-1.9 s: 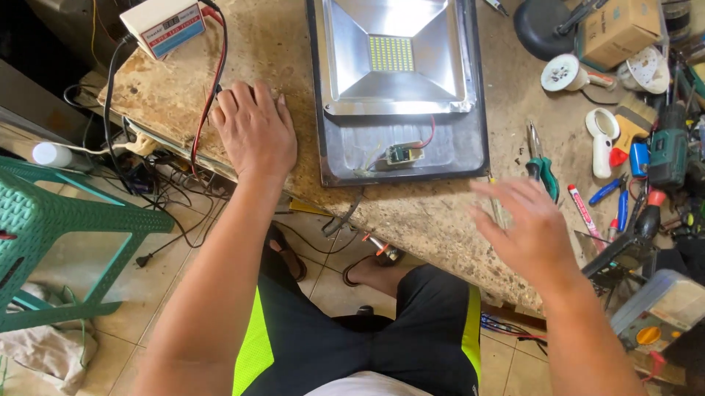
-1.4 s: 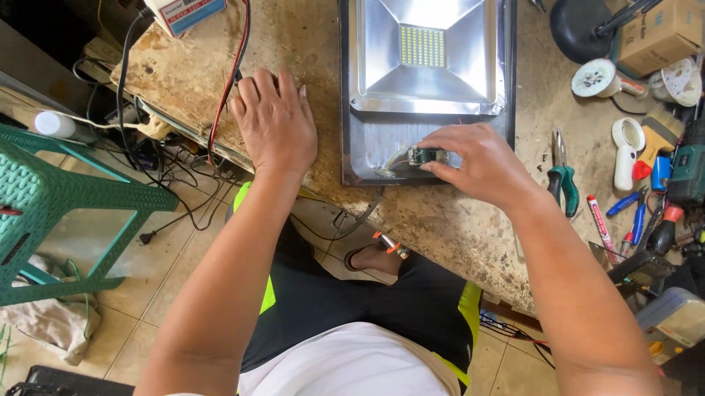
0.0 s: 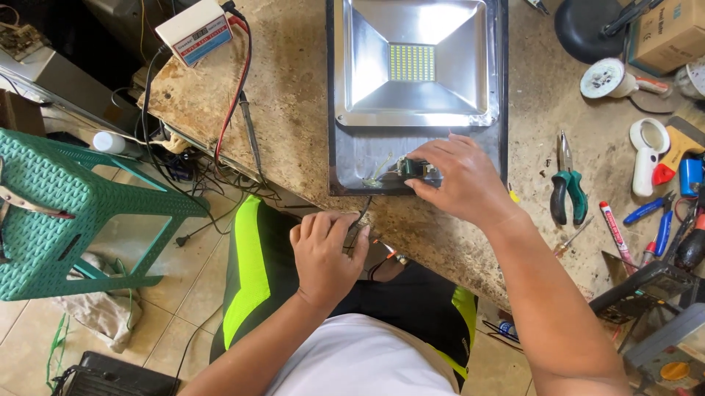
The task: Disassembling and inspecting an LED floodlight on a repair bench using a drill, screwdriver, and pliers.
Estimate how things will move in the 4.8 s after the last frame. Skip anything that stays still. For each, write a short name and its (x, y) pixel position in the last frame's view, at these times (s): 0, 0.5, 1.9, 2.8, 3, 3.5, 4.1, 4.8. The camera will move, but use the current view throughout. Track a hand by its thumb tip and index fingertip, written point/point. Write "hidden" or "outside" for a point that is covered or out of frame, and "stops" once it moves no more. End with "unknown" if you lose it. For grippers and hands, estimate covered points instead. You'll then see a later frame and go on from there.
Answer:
LED floodlight with black housing: (416, 84) (418, 105) (417, 109) (417, 109) (419, 112) (415, 112) (447, 100) (447, 92)
small green LED driver circuit board: (416, 169) (405, 189) (401, 191) (401, 190) (409, 195) (410, 184) (445, 114) (445, 106)
short gray power cable: (358, 221) (345, 231) (349, 228) (353, 226) (353, 232) (354, 219) (383, 148) (381, 138)
left hand: (366, 228)/(356, 218) (350, 232)/(346, 229) (349, 227)/(357, 232) (357, 227)/(355, 227) (353, 230)/(352, 229) (350, 222)/(354, 215) (370, 166)/(379, 150) (369, 153)/(377, 146)
right hand: (412, 180)/(408, 158) (402, 202)/(401, 178) (400, 200)/(401, 184) (389, 199)/(392, 180) (394, 205)/(396, 186) (397, 194)/(396, 172) (450, 124)/(432, 110) (447, 119)/(430, 105)

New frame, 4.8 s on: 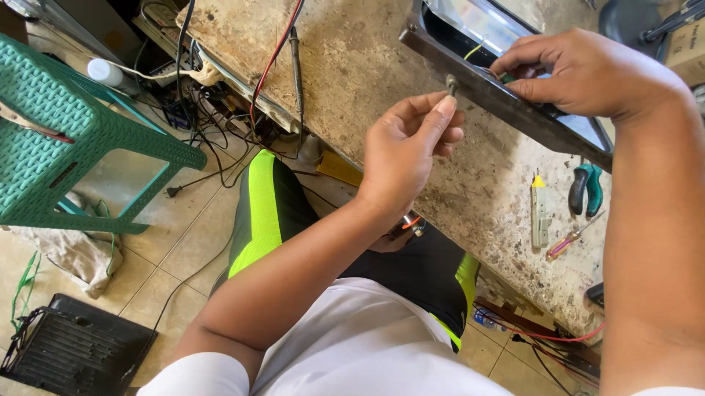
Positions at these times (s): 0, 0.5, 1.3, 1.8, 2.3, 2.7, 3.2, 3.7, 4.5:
LED floodlight with black housing: (504, 66) (478, 90) (462, 107) stops
small green LED driver circuit board: (506, 78) (470, 154) (437, 188) (437, 187) (436, 186) (436, 187) (438, 188) (438, 186) (447, 184)
short gray power cable: (449, 97) (411, 180) (377, 218) hidden hidden hidden (374, 214) (379, 209) hidden
left hand: (447, 106)/(450, 102) (408, 182)/(414, 175) (386, 214)/(385, 222) (382, 213)/(385, 217) (383, 212)/(386, 221) (383, 209)/(384, 215) (384, 216)/(381, 216) (389, 201)/(386, 208) (382, 206)/(379, 206)
right hand: (513, 89)/(494, 74) (464, 172)/(458, 146) (427, 198)/(431, 180) (427, 197)/(432, 180) (426, 194)/(431, 178) (426, 196)/(429, 179) (429, 196)/(431, 178) (429, 194)/(431, 175) (460, 200)/(454, 173)

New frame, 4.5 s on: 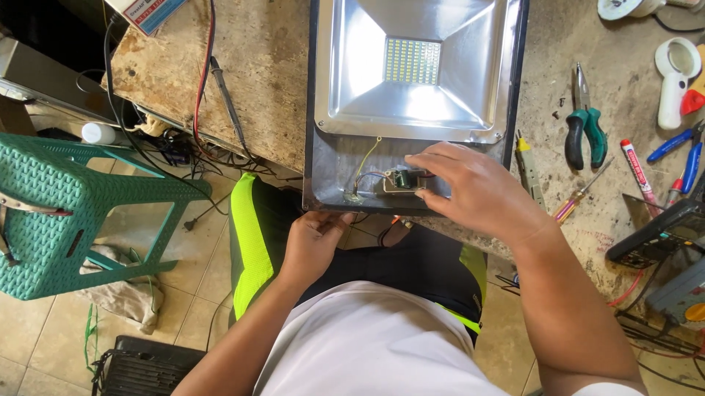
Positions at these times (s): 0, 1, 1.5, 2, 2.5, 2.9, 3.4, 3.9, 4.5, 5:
left hand: (351, 213)/(350, 213) (378, 177)/(375, 183) (379, 175)/(376, 183) (381, 192)/(385, 174) (390, 195)/(386, 175) (384, 188)/(391, 182) (386, 183)/(390, 166) (386, 179)/(390, 163) (387, 183)/(387, 165) (393, 189)/(389, 172)
right hand: (421, 195)/(412, 165) (438, 177)/(434, 176) (437, 172)/(435, 172) (441, 172)/(438, 172) (434, 171)/(430, 173) (434, 174)/(430, 176) (443, 169)/(439, 169) (437, 167)/(434, 168) (435, 160)/(431, 161) (436, 173)/(433, 169)

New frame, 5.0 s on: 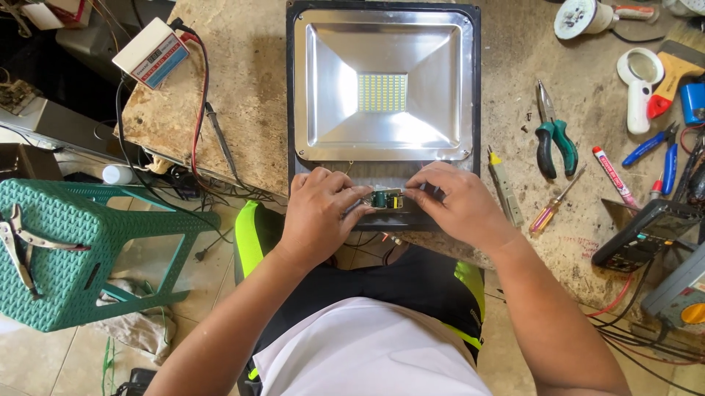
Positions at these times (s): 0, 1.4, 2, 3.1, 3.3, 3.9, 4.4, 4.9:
small green LED driver circuit board: (386, 200) (385, 198) (384, 199) (385, 204) (385, 200) (382, 189) (379, 188) (385, 201)
left hand: (372, 207)/(368, 191) (360, 201)/(363, 204) (356, 196)/(357, 201) (373, 209)/(371, 195) (374, 206)/(368, 194) (366, 193)/(359, 200) (365, 187)/(353, 203) (363, 207)/(360, 205)
right hand: (411, 189)/(408, 186) (399, 206)/(401, 189) (413, 204)/(407, 189) (413, 194)/(411, 190) (414, 191)/(411, 188) (414, 181)/(410, 180) (414, 188)/(409, 188) (415, 194)/(413, 199)

